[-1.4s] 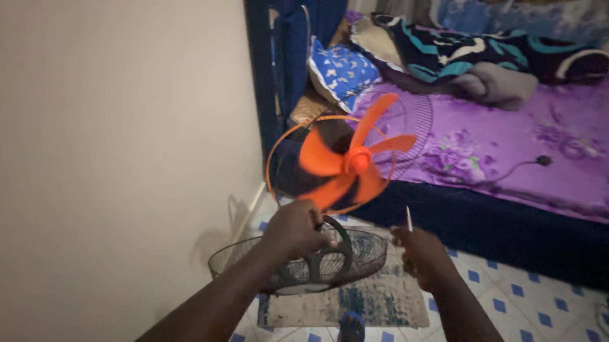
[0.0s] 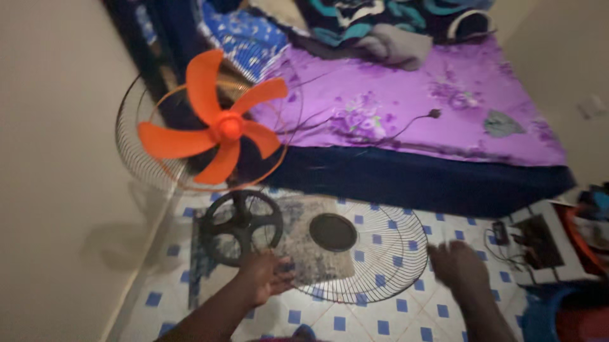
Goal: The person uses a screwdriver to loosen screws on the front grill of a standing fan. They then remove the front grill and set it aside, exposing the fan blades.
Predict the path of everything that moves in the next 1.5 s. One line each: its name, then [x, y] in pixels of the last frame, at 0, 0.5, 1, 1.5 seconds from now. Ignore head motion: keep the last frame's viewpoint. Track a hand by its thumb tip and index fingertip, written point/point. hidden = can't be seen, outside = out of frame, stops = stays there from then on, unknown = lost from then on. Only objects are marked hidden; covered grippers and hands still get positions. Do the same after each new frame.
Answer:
black wire front fan grill: [335, 237] [344, 215] [366, 195] [376, 185]
small silver screwdriver: hidden [349, 191] [359, 179] [369, 182]
left hand: [280, 258]/[278, 254] [290, 239]/[286, 231] [306, 213]/[302, 205] [306, 204]/[303, 197]
right hand: [430, 244]/[440, 255] [349, 204]/[351, 195] [358, 188]/[367, 184] [407, 157]/[405, 158]

